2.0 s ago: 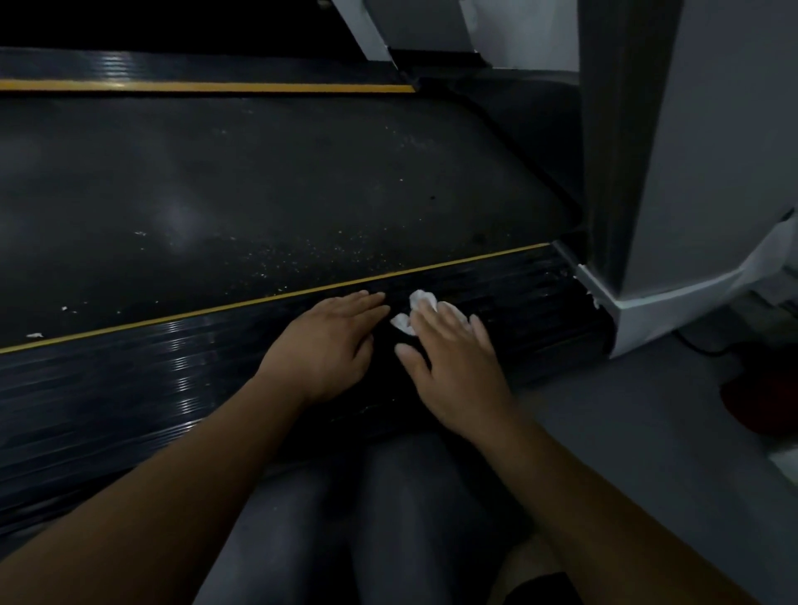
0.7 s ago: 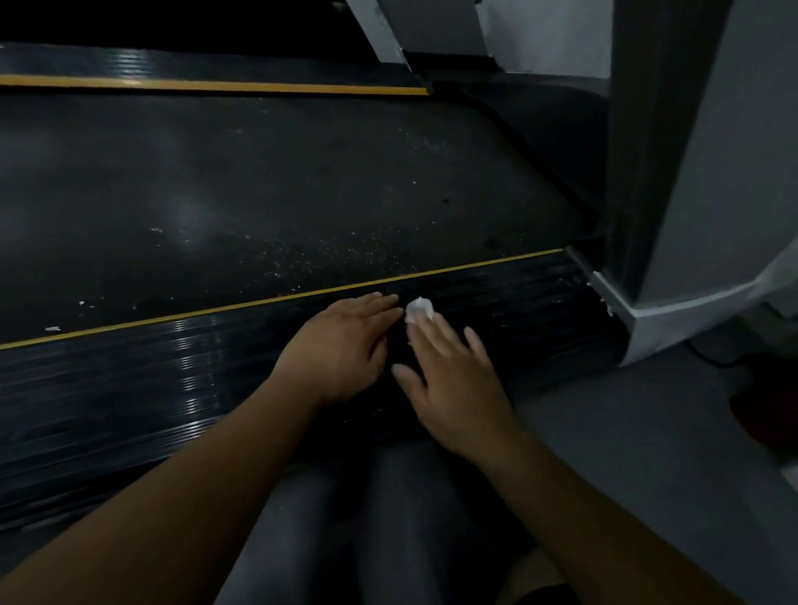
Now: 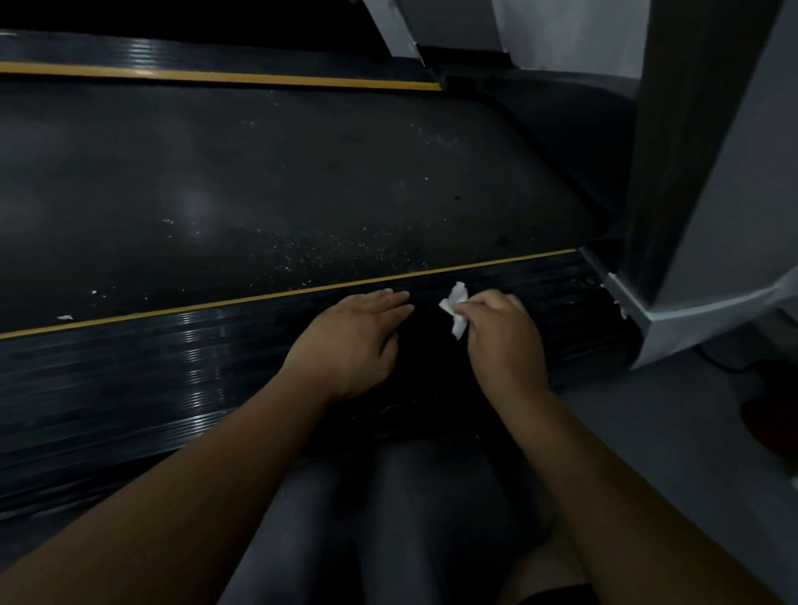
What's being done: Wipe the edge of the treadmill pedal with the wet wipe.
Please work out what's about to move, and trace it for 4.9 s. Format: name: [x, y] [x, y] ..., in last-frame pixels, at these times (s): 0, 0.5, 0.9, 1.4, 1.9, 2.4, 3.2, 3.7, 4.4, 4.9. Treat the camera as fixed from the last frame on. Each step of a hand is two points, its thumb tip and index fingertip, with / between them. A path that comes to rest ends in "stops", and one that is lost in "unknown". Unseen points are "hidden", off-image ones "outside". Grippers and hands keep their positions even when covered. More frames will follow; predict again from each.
white wet wipe: [456, 307] [448, 298] [426, 301] [459, 295] [458, 294] [447, 302] [438, 302] [419, 311] [445, 307] [427, 318]
right hand: [474, 324]/[460, 319] [454, 322]/[453, 307] [435, 330]/[431, 312] [474, 330]/[465, 306] [481, 318]/[469, 306] [467, 326]/[458, 298] [452, 310]/[450, 306] [438, 321]/[428, 312] [470, 320]/[457, 305] [448, 327]/[436, 321]

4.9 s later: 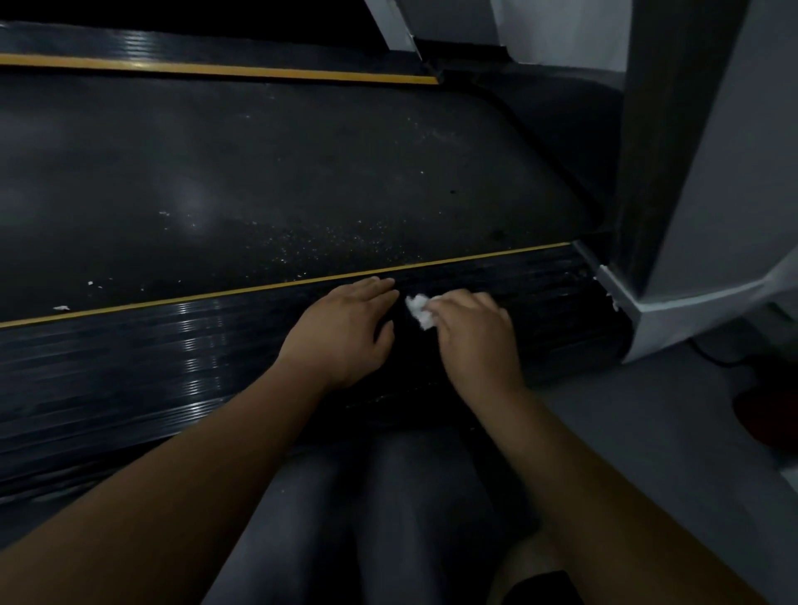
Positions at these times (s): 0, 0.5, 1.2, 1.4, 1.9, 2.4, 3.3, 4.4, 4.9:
white wet wipe: [420, 309] [430, 323] [428, 349] [411, 357] [397, 366] [410, 360] [424, 318] [449, 256] [479, 275]
left hand: [391, 320]/[396, 281] [391, 320]/[396, 281] [386, 333]/[392, 290] [386, 333]/[393, 290] [385, 333]/[391, 291] [386, 333]/[392, 290] [396, 328]/[400, 284] [418, 310]/[416, 270] [418, 310]/[416, 271]
right hand: [441, 318]/[430, 312] [444, 327]/[435, 325] [447, 356]/[435, 348] [425, 362]/[419, 362] [403, 374]/[403, 371] [424, 365]/[419, 367] [426, 350]/[416, 327] [436, 279]/[451, 248] [465, 302]/[472, 276]

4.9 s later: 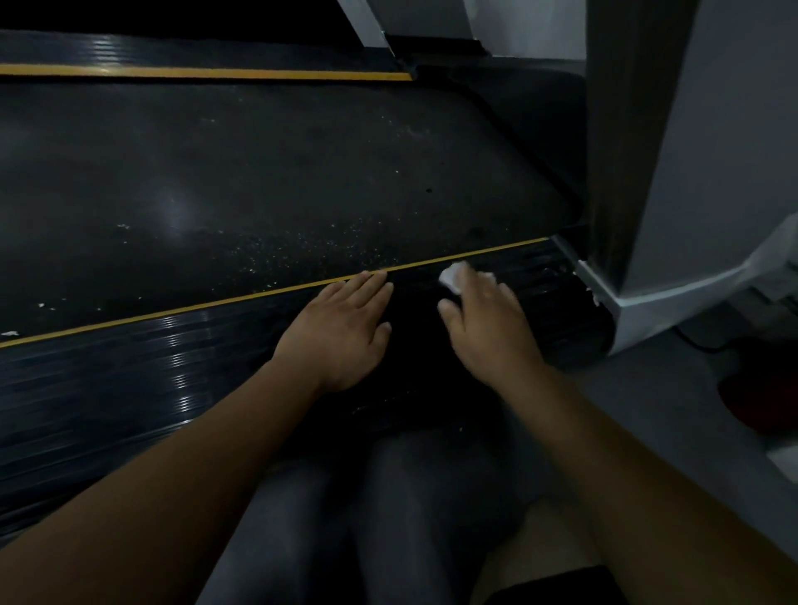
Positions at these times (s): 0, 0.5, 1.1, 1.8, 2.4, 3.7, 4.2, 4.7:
white wet wipe: [455, 277] [493, 311] [452, 317] [486, 291] [455, 297] [448, 261] [485, 252] [426, 271]
left hand: [392, 317]/[390, 275] [419, 326]/[412, 279] [421, 327]/[412, 281] [421, 319]/[414, 274] stops
right hand: [441, 305]/[449, 278] [484, 352]/[494, 316] [441, 363]/[449, 323] [464, 315]/[481, 292] [461, 324]/[453, 293] [431, 298]/[439, 263] [488, 271]/[487, 243] [440, 293]/[420, 260]

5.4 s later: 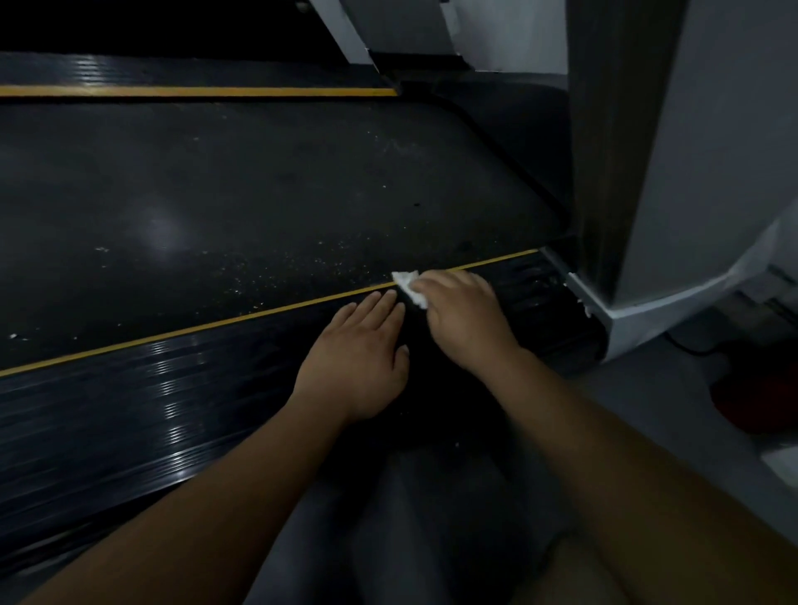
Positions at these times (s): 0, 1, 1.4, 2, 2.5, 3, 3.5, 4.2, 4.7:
white wet wipe: [409, 286] [466, 325] [481, 325] [480, 318] [481, 310] [474, 315] [471, 325] [483, 322] [471, 330]
left hand: [408, 341]/[401, 293] [414, 341]/[418, 297] [420, 350]/[433, 315] stops
right hand: [435, 307]/[417, 294] [453, 367]/[466, 342] [472, 359]/[481, 341] [480, 350]/[479, 331] [496, 327]/[483, 318] [487, 319]/[480, 321] [486, 328]/[481, 335] [497, 327]/[491, 332] [478, 331]/[478, 341]

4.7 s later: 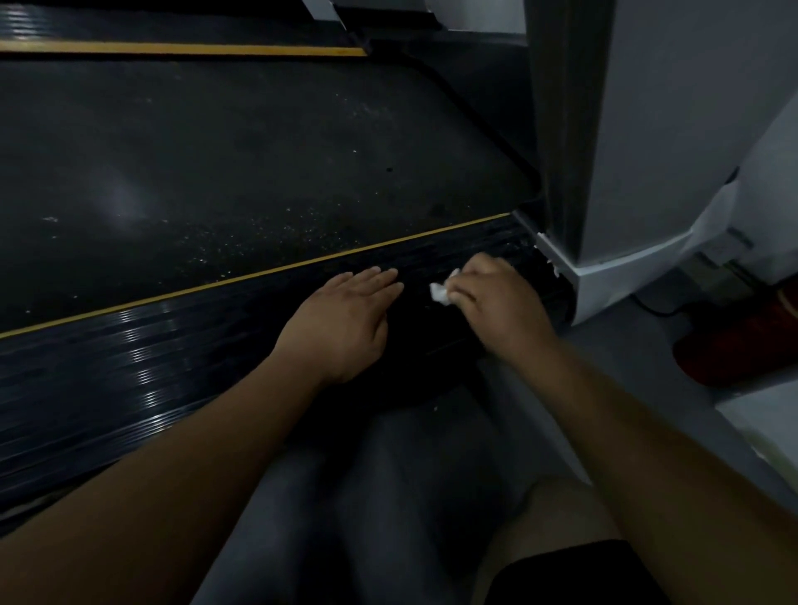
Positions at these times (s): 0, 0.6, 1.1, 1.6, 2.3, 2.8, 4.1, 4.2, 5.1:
white wet wipe: [443, 291] [448, 286] [433, 291] [411, 299] [468, 282] [433, 288] [440, 271] [450, 270] [452, 275]
right hand: [449, 291]/[450, 301] [455, 285]/[456, 294] [441, 305]/[438, 313] [428, 307]/[426, 296] [480, 287]/[466, 288] [446, 287]/[435, 273] [447, 273]/[443, 258] [455, 272]/[453, 260] [454, 277]/[447, 265]

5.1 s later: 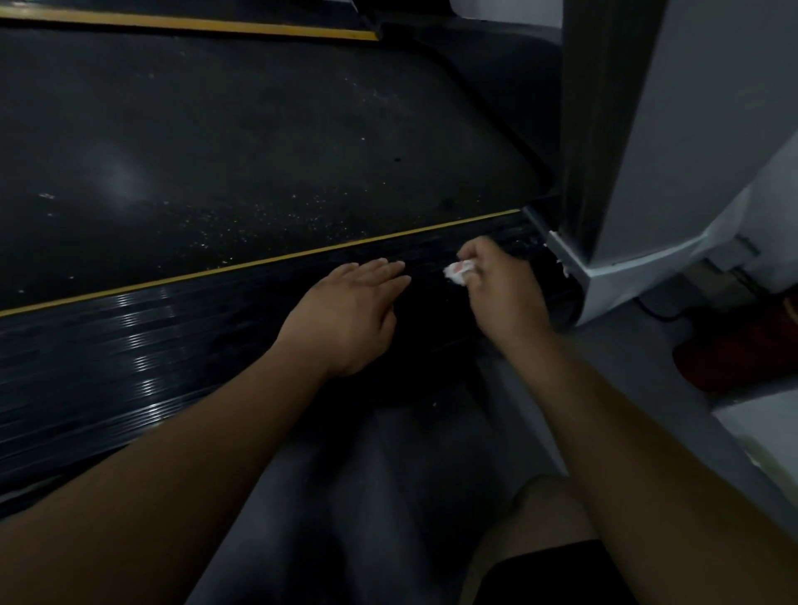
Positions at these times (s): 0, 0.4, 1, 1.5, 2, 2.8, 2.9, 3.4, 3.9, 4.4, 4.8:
white wet wipe: [460, 271] [452, 275] [469, 287] [426, 259] [448, 251] [409, 241] [399, 244] [380, 244] [372, 237] [454, 244] [499, 258]
left hand: [393, 302]/[408, 268] [391, 304]/[409, 267] [391, 306]/[409, 269] [395, 295]/[392, 255] [395, 295]/[392, 252] [390, 290]/[380, 247] [386, 289]/[368, 246] [386, 290]/[368, 243] [387, 287]/[370, 246] [388, 286]/[373, 241] [398, 297]/[408, 255]
right hand: [462, 273]/[456, 260] [459, 277]/[455, 263] [471, 289]/[465, 275] [421, 296]/[416, 271] [447, 274]/[449, 242] [418, 255]/[406, 228] [412, 256]/[395, 230] [391, 257]/[381, 242] [396, 240]/[390, 226] [465, 261]/[450, 247] [469, 276]/[484, 273]

